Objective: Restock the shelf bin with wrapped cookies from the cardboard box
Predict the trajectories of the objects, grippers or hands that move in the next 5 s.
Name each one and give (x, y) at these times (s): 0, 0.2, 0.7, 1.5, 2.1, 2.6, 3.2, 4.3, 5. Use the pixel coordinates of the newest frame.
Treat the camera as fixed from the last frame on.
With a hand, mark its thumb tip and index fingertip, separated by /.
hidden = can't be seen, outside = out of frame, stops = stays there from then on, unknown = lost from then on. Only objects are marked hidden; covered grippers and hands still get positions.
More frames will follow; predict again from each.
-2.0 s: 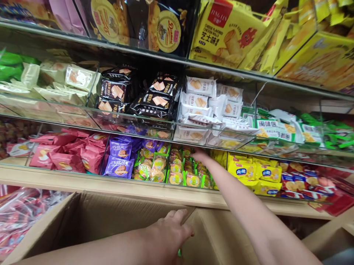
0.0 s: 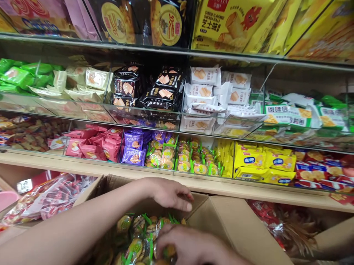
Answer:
bunch of green-edged wrapped cookies: hidden (192, 203) (198, 172) (201, 173) (198, 167) (197, 174) (196, 171) (196, 200) (200, 200)
green-edged wrapped cookie: hidden hidden hidden hidden hidden hidden hidden (212, 175) (205, 171)
left hand: (193, 212)/(195, 203) (194, 171)/(201, 185) (192, 179)/(192, 166) (187, 170)/(195, 162) (196, 168)/(188, 152) (198, 180)/(194, 162) (199, 175)/(196, 156) (197, 199)/(209, 183) unknown

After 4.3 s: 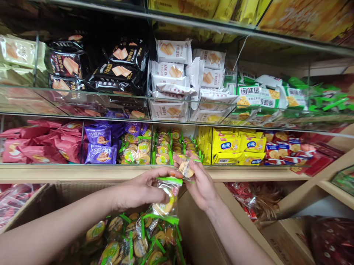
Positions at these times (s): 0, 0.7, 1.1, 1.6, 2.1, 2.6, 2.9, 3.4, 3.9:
bunch of green-edged wrapped cookies: (165, 199) (172, 197) (176, 196) (171, 198) (171, 194) (169, 174) (172, 176) (171, 183) (174, 189)
green-edged wrapped cookie: (187, 168) (180, 165) (181, 137) hidden hidden hidden hidden hidden hidden
right hand: (191, 160)/(186, 154) (185, 165)/(182, 158) (184, 137)/(187, 131) (177, 136)/(178, 133) (180, 137)/(181, 132) (178, 181)/(178, 169) (182, 180)/(182, 173) (184, 138)/(183, 134) (180, 139)/(182, 137)

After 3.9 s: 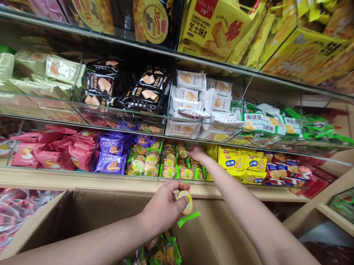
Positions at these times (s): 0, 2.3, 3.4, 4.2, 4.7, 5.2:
bunch of green-edged wrapped cookies: (185, 204) (181, 189) hidden hidden hidden hidden
left hand: (191, 198)/(189, 190) (185, 189)/(180, 171) (193, 207)/(193, 199) (184, 252)/(195, 244) (158, 227)/(165, 222) (164, 244)/(172, 222)
right hand: (186, 152)/(188, 150) (187, 154)/(187, 159) (196, 144)/(195, 142) unknown

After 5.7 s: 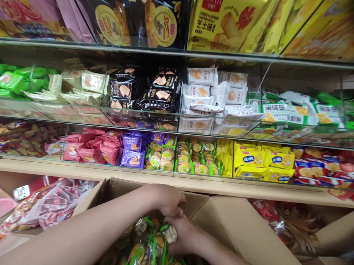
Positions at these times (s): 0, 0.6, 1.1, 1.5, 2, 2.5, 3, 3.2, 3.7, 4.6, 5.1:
bunch of green-edged wrapped cookies: (169, 233) (193, 195) (193, 179) (196, 177) (191, 180) (195, 183) (193, 203) (194, 209) (194, 203) (197, 182) (199, 184)
green-edged wrapped cookie: hidden hidden hidden hidden hidden (200, 175) (204, 148) (198, 148) (195, 147) hidden hidden
left hand: (184, 216)/(189, 208) (206, 192)/(201, 180) (200, 174)/(197, 163) (202, 178)/(198, 175) (195, 165)/(202, 172) (203, 175)/(207, 178) (208, 196)/(205, 193) (208, 205)/(206, 201) (197, 205)/(203, 189) (203, 190)/(201, 169) (207, 186)/(203, 180)
right hand: (169, 253)/(161, 228) (193, 208)/(193, 175) (201, 185)/(202, 173) (211, 173)/(212, 175) (201, 195)/(198, 188) (199, 185)/(201, 177) (207, 150)/(205, 144) (201, 150)/(200, 144) (199, 150)/(198, 141) (206, 180)/(204, 185) (203, 187)/(198, 187)

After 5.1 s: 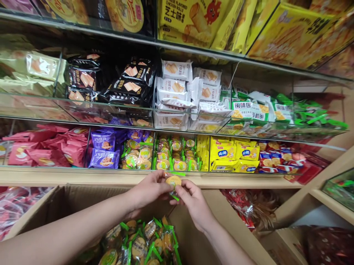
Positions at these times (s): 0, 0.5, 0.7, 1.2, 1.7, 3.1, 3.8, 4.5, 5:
bunch of green-edged wrapped cookies: (173, 183) (175, 185) (176, 184) (178, 148) (180, 151) (178, 152) stops
left hand: (180, 184)/(178, 178) (176, 179)/(168, 177) (178, 180)/(167, 178) (181, 209)/(181, 205) (178, 226)/(183, 222) (171, 239)/(178, 230) (169, 251)/(176, 240) (147, 243)/(148, 240) (156, 242)/(163, 225)
right hand: (177, 186)/(174, 186) (178, 187)/(178, 178) (179, 187)/(180, 176) (182, 149)/(181, 143) (182, 148)/(182, 142) (177, 154)/(180, 147) (177, 151)/(180, 141) (164, 256)/(162, 241) unknown

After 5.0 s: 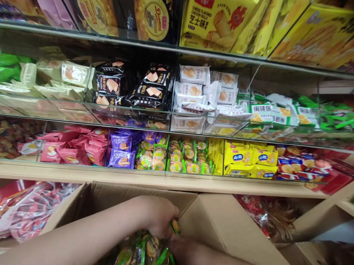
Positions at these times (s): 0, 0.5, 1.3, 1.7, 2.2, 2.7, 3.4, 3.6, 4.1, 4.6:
bunch of green-edged wrapped cookies: hidden hidden (188, 212) (194, 201) (197, 200) (197, 189) (195, 190) (196, 190) (195, 188) (197, 181)
left hand: (175, 243)/(179, 226) (178, 229)/(181, 209) (189, 215)/(189, 203) (191, 194)/(188, 183) (197, 193)/(190, 191) (193, 186)/(189, 176) (198, 195)/(192, 176) (194, 194)/(193, 173) (200, 190)/(192, 176) (198, 183)/(187, 163)

